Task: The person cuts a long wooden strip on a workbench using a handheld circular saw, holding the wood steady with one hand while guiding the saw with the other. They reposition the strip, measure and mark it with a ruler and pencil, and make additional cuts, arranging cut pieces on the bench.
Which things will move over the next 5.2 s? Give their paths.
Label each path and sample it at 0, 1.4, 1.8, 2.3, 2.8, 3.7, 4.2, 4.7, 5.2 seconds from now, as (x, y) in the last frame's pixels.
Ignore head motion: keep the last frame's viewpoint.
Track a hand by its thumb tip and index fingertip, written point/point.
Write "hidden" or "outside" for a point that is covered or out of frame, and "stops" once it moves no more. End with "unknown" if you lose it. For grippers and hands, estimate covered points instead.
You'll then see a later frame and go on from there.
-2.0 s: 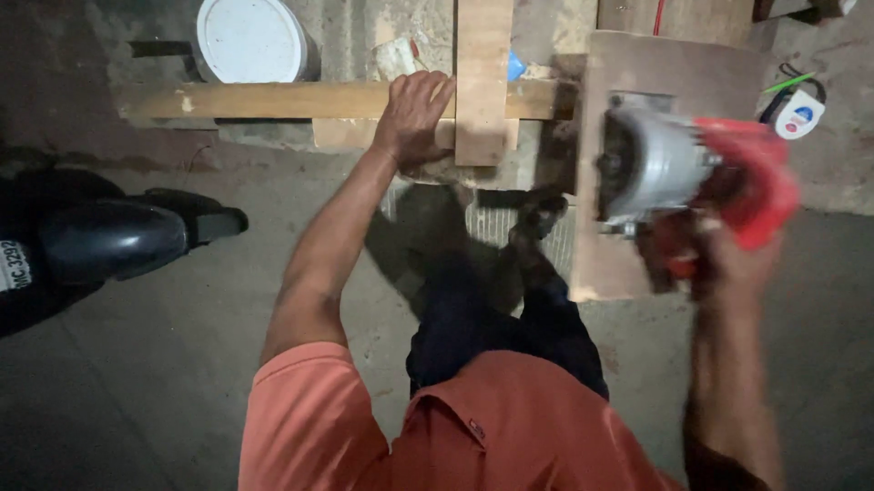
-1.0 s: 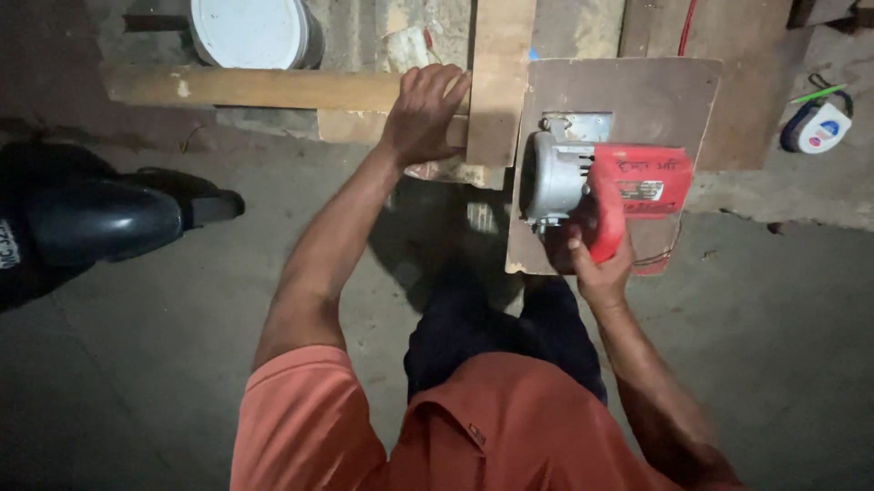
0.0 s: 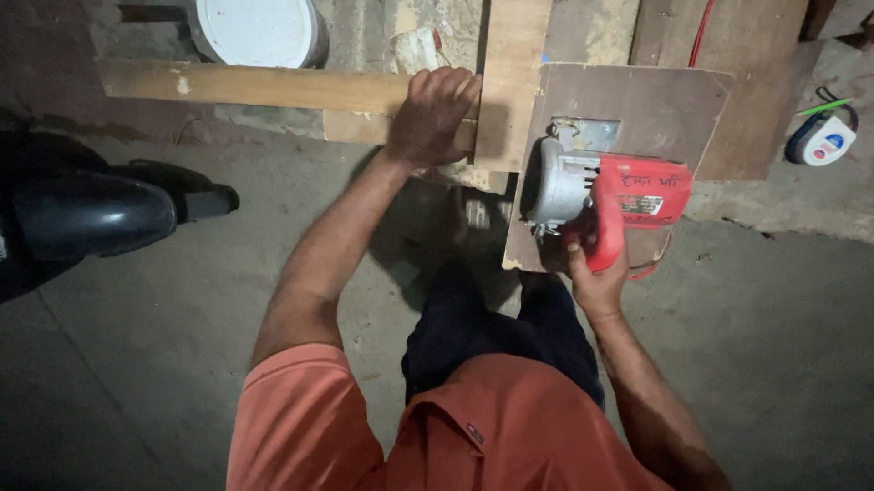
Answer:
red circular saw with board base: (608, 180) (618, 147) (620, 144) (622, 142) (612, 145) (617, 140) (618, 137) (620, 131) (623, 126)
right hand: (570, 242)/(599, 204) (584, 204)/(622, 159) (587, 204)/(621, 164) (586, 198)/(622, 156) (574, 205)/(596, 186) (577, 200)/(600, 180) (579, 195)/(605, 177) (584, 195)/(606, 171) (585, 187)/(611, 165)

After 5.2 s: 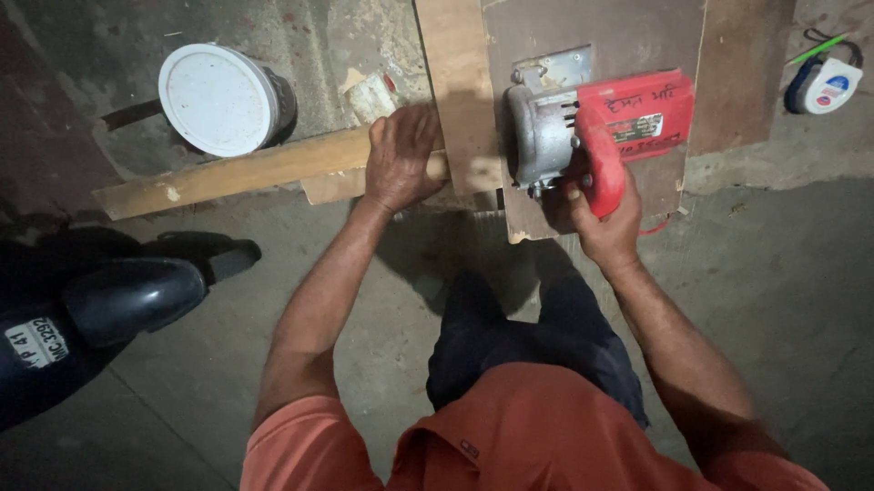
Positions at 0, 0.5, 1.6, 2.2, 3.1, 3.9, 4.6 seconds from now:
red circular saw with board base: (598, 120) (597, 116) (600, 110) (600, 101) (601, 75) (642, 87) (798, 121)
long wooden strip: (325, 154) (324, 153) (326, 154) (325, 153) (326, 154) (333, 152) (343, 145)
right hand: (572, 189)/(595, 161) (574, 187)/(595, 159) (575, 179)/(598, 146) (576, 171)/(601, 134) (578, 148)/(601, 106) (620, 161)/(653, 89) outside/(864, 196)

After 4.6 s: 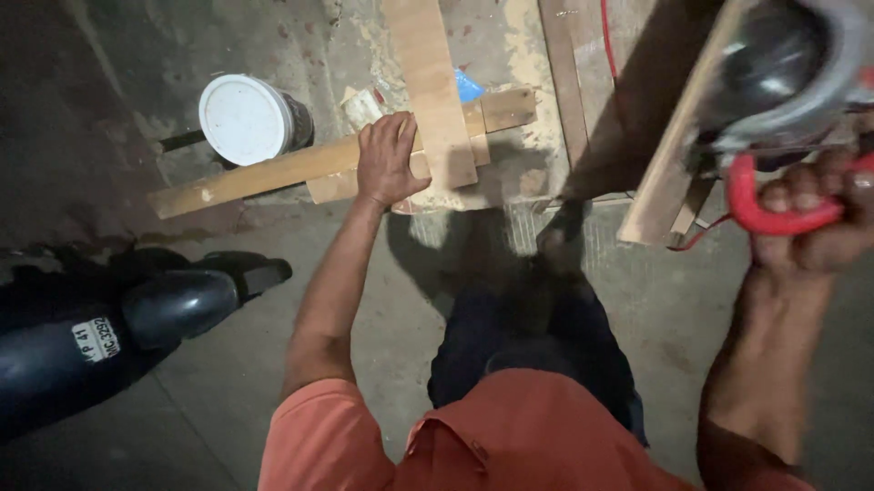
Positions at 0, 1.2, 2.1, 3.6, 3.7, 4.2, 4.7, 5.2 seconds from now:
long wooden strip: (347, 154) (345, 155) (357, 152) (344, 125) (345, 124) (384, 226) (408, 254) (417, 268)
wide plywood guide board: (427, 76) (427, 76) (426, 47) (484, 12) stops
short narrow plywood strip: (348, 183) (348, 183) (359, 187) (426, 62) stops
left hand: (425, 177)/(412, 118) (423, 179)/(411, 119) (442, 183)/(441, 136) (348, 138)/(321, 123) (347, 144)/(324, 128) (376, 239)/(368, 233) (353, 303)/(345, 308) (369, 317)/(359, 325)
right hand: (854, 182)/(841, 177) outside (491, 133)/(483, 109) (492, 122)/(515, 99) (492, 127)/(507, 101) (443, 160)/(455, 156) (445, 173)/(460, 169) (452, 178)/(463, 174)

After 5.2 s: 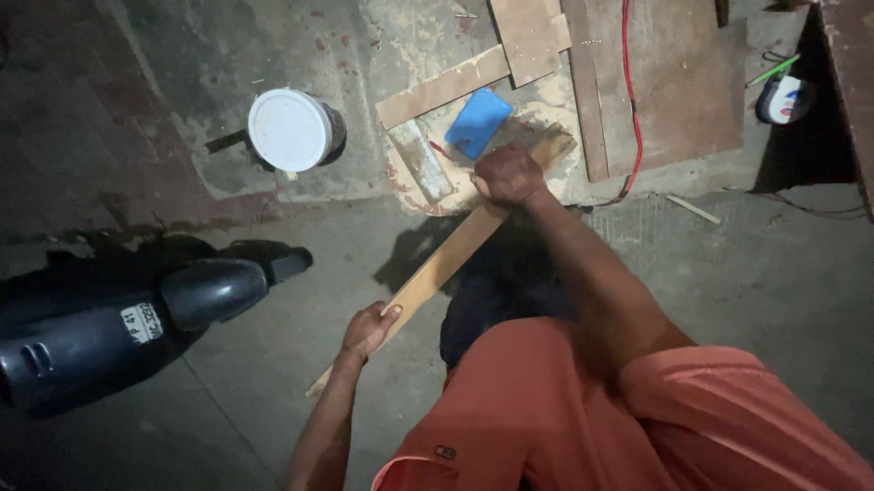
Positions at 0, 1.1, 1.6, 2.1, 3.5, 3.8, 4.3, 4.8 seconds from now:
long wooden strip: (442, 265) (423, 222) (395, 181) (407, 166) (414, 154) stops
left hand: (399, 308)/(388, 314) (374, 260)/(352, 254) (348, 199)/(326, 190) (350, 161)/(336, 173) (373, 167)/(365, 154) (372, 163)/(365, 154) (373, 161)/(367, 153) (375, 168)/(368, 153)
right hand: (476, 182)/(486, 178) (558, 171)/(556, 145) (562, 170)/(564, 148) (563, 162)/(560, 123) (564, 135)/(560, 113) stops

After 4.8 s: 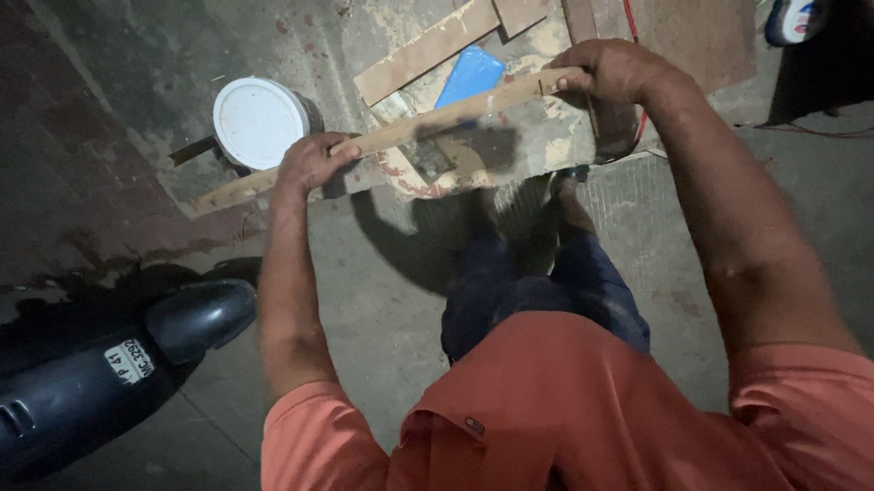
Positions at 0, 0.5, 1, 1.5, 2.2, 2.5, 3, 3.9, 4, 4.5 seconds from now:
long wooden strip: (400, 132) (427, 199) (510, 194) (497, 253) (493, 261) (493, 278) (495, 256) (384, 117) (386, 119) (399, 131)
left hand: (361, 155)/(350, 141) (389, 246)/(370, 230) (490, 334)/(489, 298) (488, 280)/(496, 285) (493, 272)/(504, 286) (493, 282)/(491, 288) (489, 310)/(464, 294) (345, 138)/(330, 101) (344, 141)/(331, 103) (347, 164)/(340, 119)
right hand: (560, 85)/(553, 65) (605, 101)/(625, 80) (508, 309)/(500, 282) (486, 215)/(486, 204) (492, 228)/(497, 212) (489, 233)/(478, 228) (540, 197)/(532, 173) (584, 62)/(557, 48) (582, 63)/(554, 51) (567, 84)/(556, 78)

